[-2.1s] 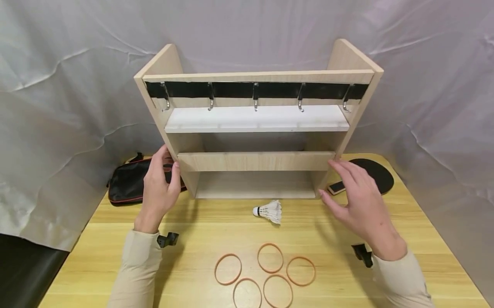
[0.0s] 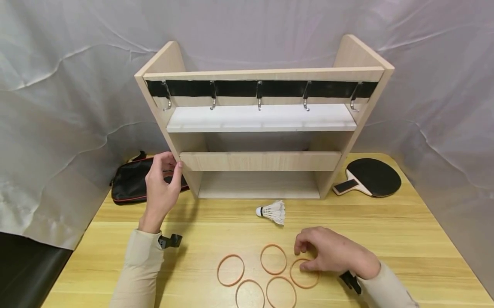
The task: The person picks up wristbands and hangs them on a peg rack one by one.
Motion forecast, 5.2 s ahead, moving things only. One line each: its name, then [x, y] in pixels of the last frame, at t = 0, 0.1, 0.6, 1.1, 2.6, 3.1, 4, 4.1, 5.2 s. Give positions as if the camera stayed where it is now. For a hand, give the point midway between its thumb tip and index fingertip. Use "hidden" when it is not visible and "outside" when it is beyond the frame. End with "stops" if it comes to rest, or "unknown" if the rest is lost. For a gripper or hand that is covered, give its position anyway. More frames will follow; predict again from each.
orange wristband: [304, 273] [304, 273] [304, 272] [303, 262] [309, 214] [319, 184] [347, 136] [347, 133] [360, 123]
right hand: [299, 261] [300, 261] [304, 258] [304, 249] [323, 207] [337, 181] [370, 137] [372, 133] [378, 131]

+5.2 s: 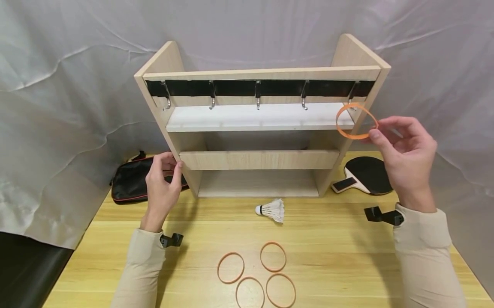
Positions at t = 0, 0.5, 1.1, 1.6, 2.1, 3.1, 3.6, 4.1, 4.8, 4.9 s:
orange wristband: [357, 121] [351, 125] [343, 122] stops
right hand: [375, 129] [364, 142] [352, 169] [335, 184] [326, 192] [303, 214] [297, 219] [293, 227] [286, 239] [285, 242]

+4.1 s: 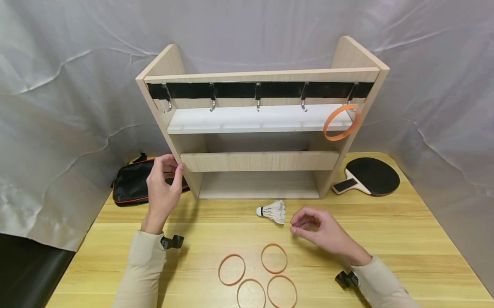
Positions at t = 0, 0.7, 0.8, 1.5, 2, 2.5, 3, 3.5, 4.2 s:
right hand: [293, 228] [287, 240] [286, 243] [283, 252] [283, 253] [281, 253] [283, 255] [282, 253] [282, 250]

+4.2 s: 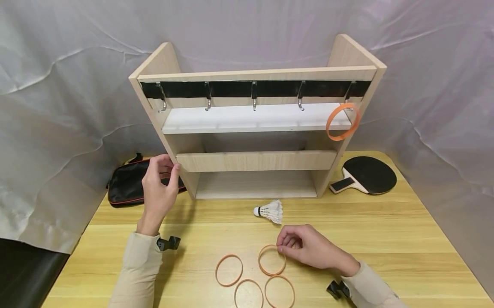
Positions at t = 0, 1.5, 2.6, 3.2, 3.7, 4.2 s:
orange wristband: [272, 261] [275, 248] [279, 200] [281, 171] [285, 149] [295, 130]
right hand: [280, 250] [284, 237] [296, 196] [301, 170] [309, 150] [319, 132]

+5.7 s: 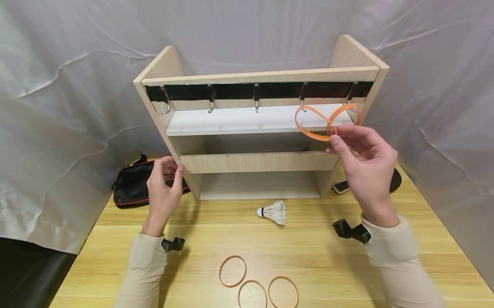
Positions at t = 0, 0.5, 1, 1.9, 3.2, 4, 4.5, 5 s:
orange wristband: [316, 123] [310, 126] [299, 122] stops
right hand: [335, 134] [324, 143] [319, 157] [299, 186] [285, 211] [279, 225] [275, 233] [273, 241]

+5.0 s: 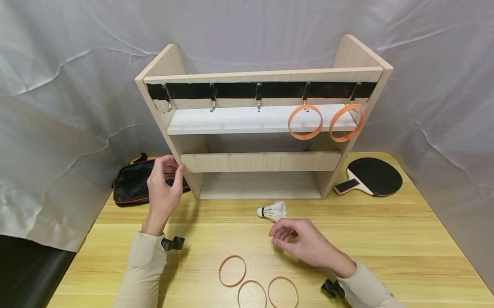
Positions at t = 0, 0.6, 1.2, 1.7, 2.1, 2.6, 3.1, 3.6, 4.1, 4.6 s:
orange wristband: [283, 293] [283, 293] [283, 293] [283, 293] [283, 293] [283, 293] [283, 293] [283, 293] [282, 290] [279, 282]
right hand: [274, 242] [272, 250] [272, 260] [272, 265] [272, 268] [272, 271] [273, 273] [277, 278] [276, 273] [274, 267]

